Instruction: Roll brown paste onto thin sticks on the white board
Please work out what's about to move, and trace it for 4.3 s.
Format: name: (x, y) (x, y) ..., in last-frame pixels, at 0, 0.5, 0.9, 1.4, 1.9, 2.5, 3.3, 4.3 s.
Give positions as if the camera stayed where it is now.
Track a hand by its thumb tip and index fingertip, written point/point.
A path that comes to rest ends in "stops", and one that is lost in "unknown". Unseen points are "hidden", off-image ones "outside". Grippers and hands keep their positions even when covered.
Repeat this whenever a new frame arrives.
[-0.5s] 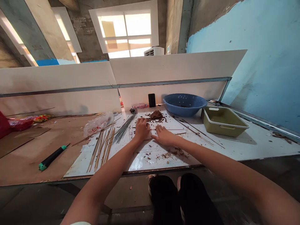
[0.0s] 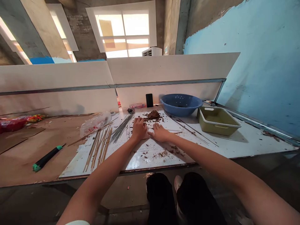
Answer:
thin stick coated with brown paste: (156, 134) (156, 137) (156, 129) (154, 128) (155, 128) (155, 128) (162, 138) (156, 129)
left hand: (144, 124)/(147, 122) (145, 124)/(148, 123) (146, 125)/(150, 123) (151, 129)/(152, 129) (151, 129)/(152, 129) (148, 124)/(150, 121) (157, 132)/(157, 126) (154, 133)/(153, 128)
right hand: (148, 133)/(152, 125) (152, 133)/(153, 126) (161, 129)/(160, 130) (156, 128)/(155, 129) (157, 128)/(157, 129) (157, 128)/(158, 129) (158, 127)/(157, 128) (155, 134)/(153, 128)

